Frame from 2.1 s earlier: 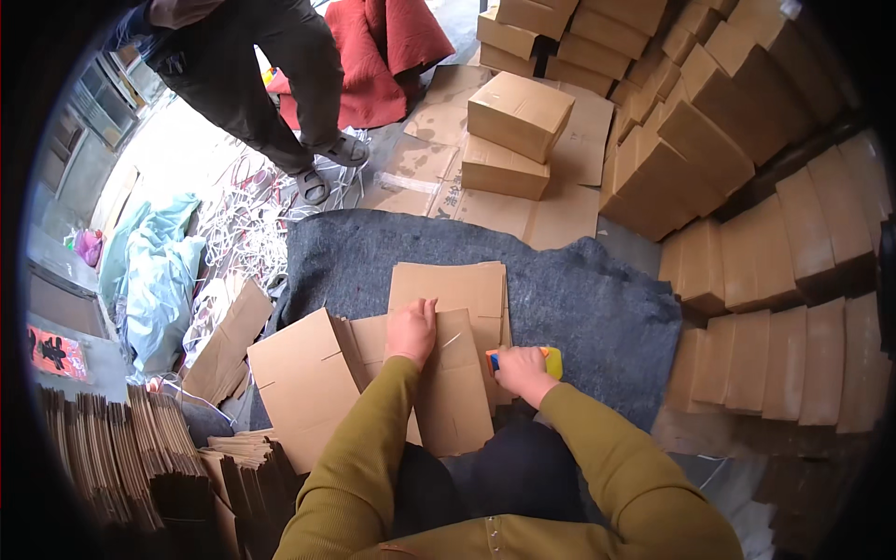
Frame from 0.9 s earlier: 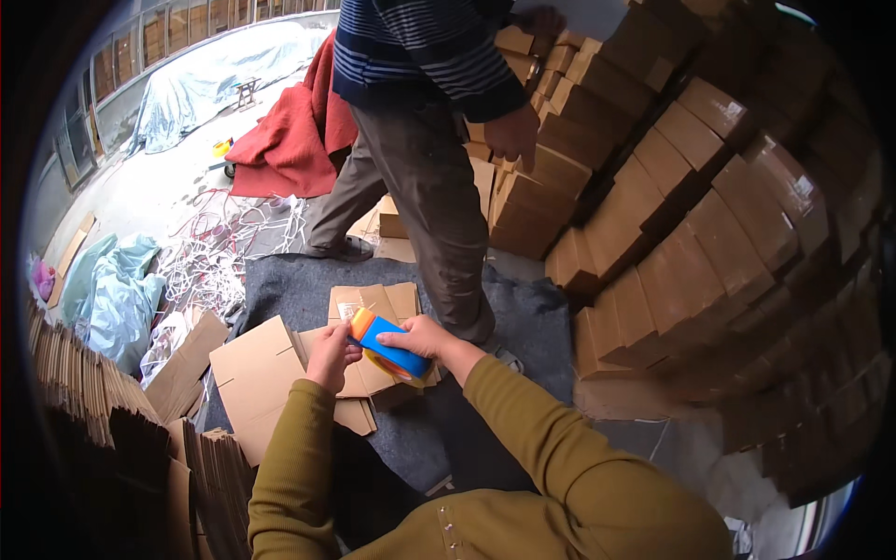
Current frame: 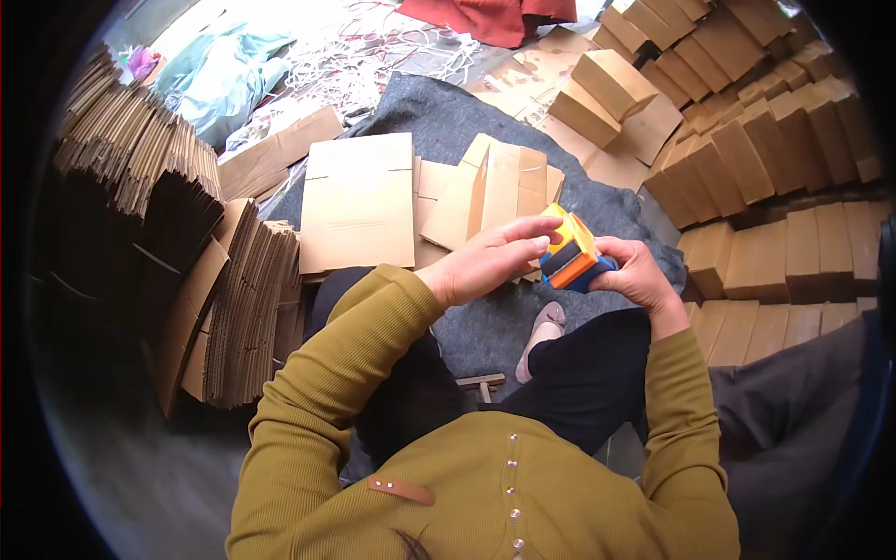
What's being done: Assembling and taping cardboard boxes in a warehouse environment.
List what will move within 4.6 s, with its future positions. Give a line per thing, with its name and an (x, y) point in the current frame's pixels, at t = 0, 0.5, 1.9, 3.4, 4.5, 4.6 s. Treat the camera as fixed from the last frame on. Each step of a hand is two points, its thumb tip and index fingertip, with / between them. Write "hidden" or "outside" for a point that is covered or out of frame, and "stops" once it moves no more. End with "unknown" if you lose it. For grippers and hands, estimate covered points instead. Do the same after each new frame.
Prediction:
blue tape dispenser with yellow roll: (571, 252) (589, 244) (582, 288) (493, 59) (582, 249) (580, 258)
left hand: (541, 243)/(562, 228) (542, 284)/(566, 257) (537, 257)/(531, 251) (379, 103)/(381, 106) (474, 224)/(473, 233) (471, 238)/(470, 247)
right hand: (589, 289)/(581, 254) (594, 293)/(603, 256) (598, 305)/(597, 293) (515, 81)/(524, 53) (594, 239)/(602, 249) (595, 254)/(602, 262)

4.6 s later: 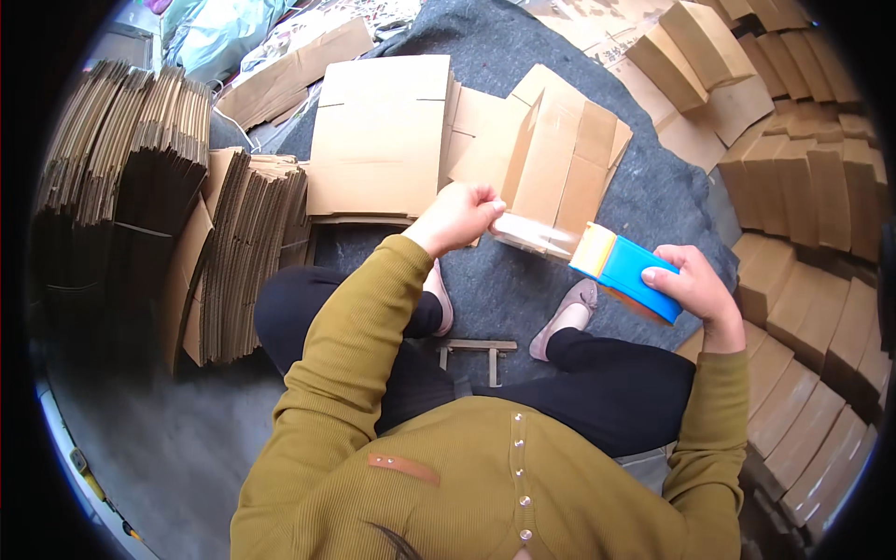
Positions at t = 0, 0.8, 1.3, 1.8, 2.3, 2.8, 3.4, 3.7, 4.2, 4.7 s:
blue tape dispenser with yellow roll: (627, 273) (613, 263) (611, 260) (612, 262) (603, 262) (604, 261) (581, 253) (611, 261) (633, 272) (600, 264)
assembled cardboard box: (559, 174) (559, 174) (559, 174) (559, 174) (559, 174) (549, 177) (532, 166) (554, 169) (545, 177) (542, 178)
left hand: (502, 208)/(499, 217) (503, 207)/(497, 207) (480, 200)/(495, 218) (504, 216)/(497, 227) (470, 235)/(460, 236) (541, 275)/(550, 235) (511, 253)/(524, 219) (537, 259)/(554, 231) (531, 261)/(546, 229) (529, 263)/(544, 233)
right hand: (646, 277)/(652, 284) (618, 265)/(632, 263) (618, 260)/(632, 263) (619, 261)/(634, 264) (608, 262)/(625, 262) (606, 260)/(620, 258) (585, 253)/(595, 248) (615, 265)/(624, 260) (640, 276)/(649, 272) (602, 261)/(613, 258)

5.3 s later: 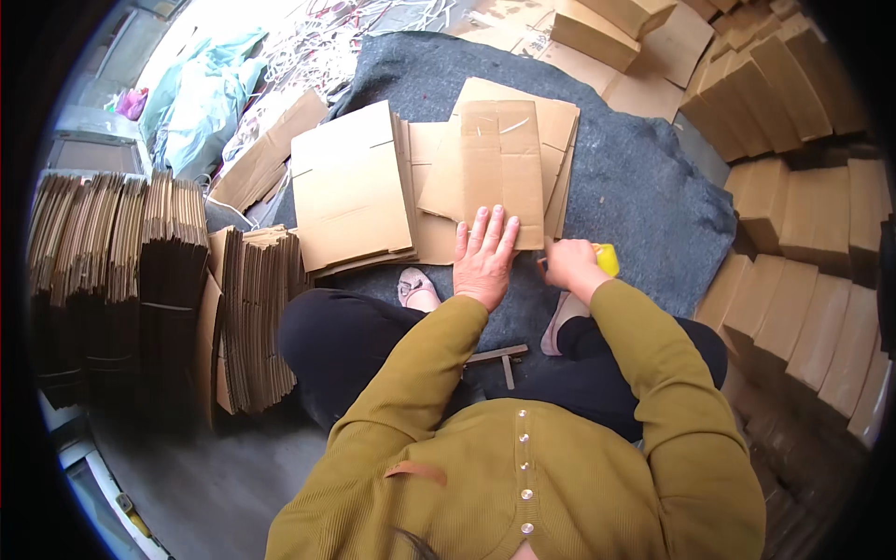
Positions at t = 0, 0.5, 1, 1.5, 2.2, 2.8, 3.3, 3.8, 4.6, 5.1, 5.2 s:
blue tape dispenser with yellow roll: (588, 260) (564, 262) (580, 264) (575, 268) (614, 261) (599, 262) (574, 260) (566, 257) (611, 219) (591, 264) (588, 263)
assembled cardboard box: (501, 174) (496, 176) (500, 181) (490, 186) (504, 184) (502, 187) (490, 179) (474, 178) (454, 174) stops
left hand: (512, 252)/(514, 219) (493, 244)/(469, 214) (516, 234)/(471, 239) (522, 236)/(483, 224) (521, 247)/(519, 238) (519, 223)/(523, 232) (492, 222)/(487, 226) (468, 220)/(476, 224) (515, 213)/(509, 208) (520, 195)/(517, 194) (519, 200)/(518, 200)
right hand: (549, 266)/(551, 246) (537, 229)/(566, 236) (556, 228)/(577, 232) (556, 232)/(574, 236) (604, 224)/(612, 231) (589, 226)/(591, 226) (554, 226)/(564, 225) (544, 222)/(550, 207) (599, 187)/(607, 193) (606, 225)/(587, 220) (606, 221)/(583, 219)

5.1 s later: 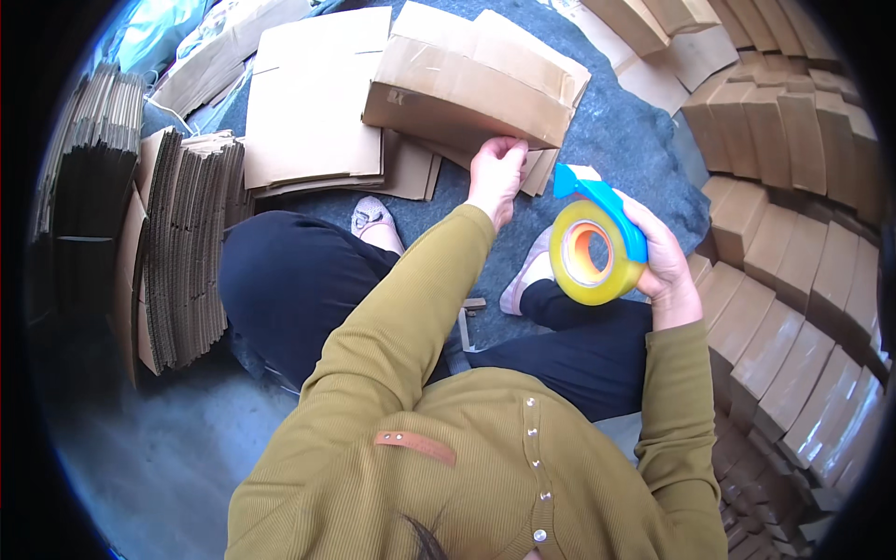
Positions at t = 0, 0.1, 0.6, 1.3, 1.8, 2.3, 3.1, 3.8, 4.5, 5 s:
blue tape dispenser with yellow roll: (599, 235) (596, 233) (587, 215) (548, 203) (591, 248) (632, 256) (645, 240) (598, 67) (642, 208) (599, 265)
left hand: (527, 143)/(520, 140) (523, 148)/(520, 147) (531, 158)/(533, 157) (510, 168)/(508, 167) (500, 227)/(497, 229) (519, 210)/(521, 209) (507, 162)/(518, 155) (526, 168)/(541, 166) (582, 235)/(597, 229) (574, 267)/(580, 250)
right hand: (627, 201)/(602, 189) (628, 198)/(599, 187) (606, 167)/(582, 167) (558, 155)/(549, 160) (605, 213)/(594, 201) (669, 235)/(649, 203) (661, 216)/(648, 198) (554, 75)/(552, 76) (656, 212)/(656, 202) (607, 272)/(606, 260)

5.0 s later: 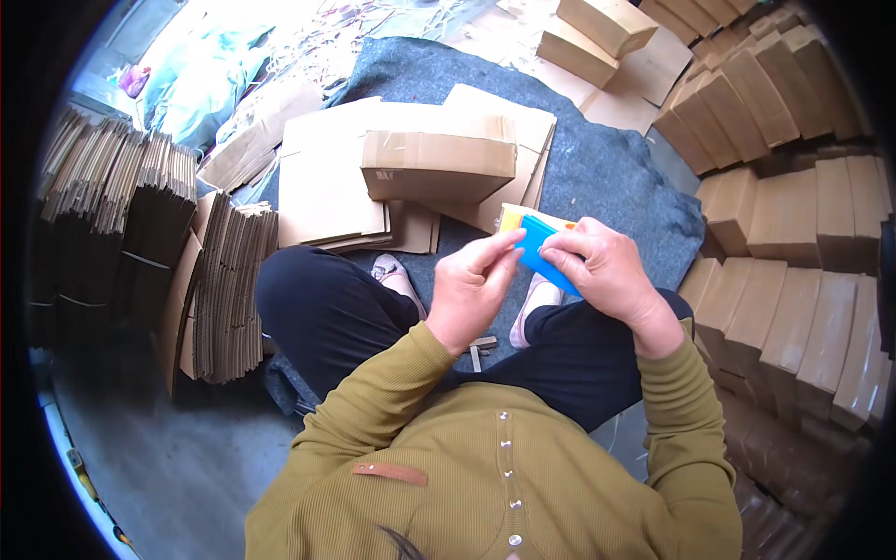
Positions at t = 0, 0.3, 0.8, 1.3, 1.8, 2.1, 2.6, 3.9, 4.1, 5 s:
blue tape dispenser with yellow roll: (543, 251) (582, 236) (583, 258) (569, 252) (571, 259) (560, 261) (545, 228) (422, 131) stops
left hand: (516, 254)/(520, 240) (477, 246)/(468, 246) (519, 231)/(532, 238) (478, 231)/(473, 237) (510, 233)/(521, 238) (499, 230)/(504, 238) (408, 185)/(413, 195) (366, 152)/(364, 153) (372, 152)/(371, 156) (379, 152)/(376, 144)
right hand: (554, 257)/(553, 248) (611, 236)/(608, 241) (635, 272)/(624, 265) (607, 266)/(603, 258) (612, 270)/(607, 264) (594, 275)/(581, 210) (574, 244)/(554, 201) (411, 118)/(430, 112) stops

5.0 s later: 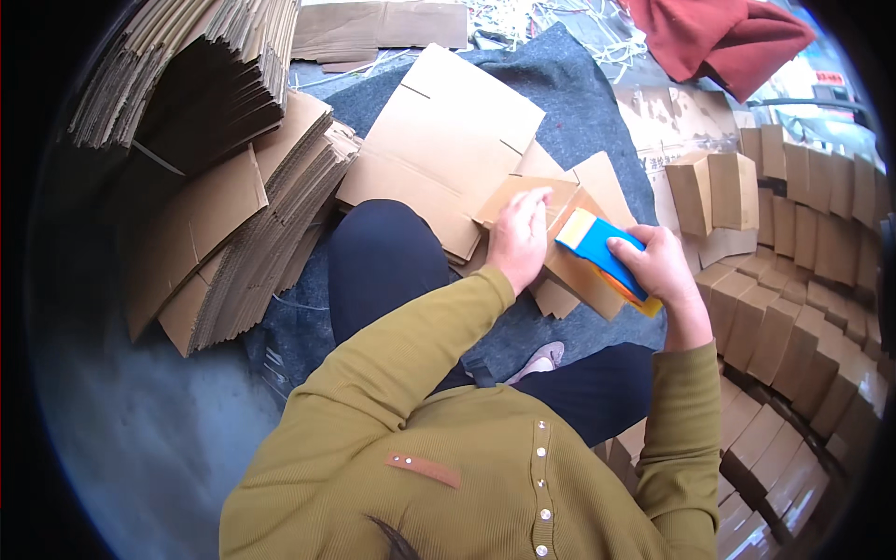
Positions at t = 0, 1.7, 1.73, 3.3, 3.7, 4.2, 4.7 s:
blue tape dispenser with yellow roll: (606, 256) (628, 292) (631, 296) (600, 309) (577, 305) (629, 347) (615, 349)
assembled cardboard box: (554, 241) (573, 255) (573, 256) (581, 251) (583, 254) (604, 266) (604, 266)
left hand: (538, 214)/(534, 192) (574, 304)/(584, 252) (573, 303)/(583, 251) (574, 314)/(602, 287) (574, 318)/(598, 298) (633, 332)/(647, 325) (537, 297)/(523, 291)
right hand: (613, 242)/(619, 237) (634, 293)/(632, 277) (638, 297)/(635, 280) (581, 294)/(590, 269) (557, 292)/(555, 280) (624, 341)/(629, 327) (623, 341)/(621, 330)

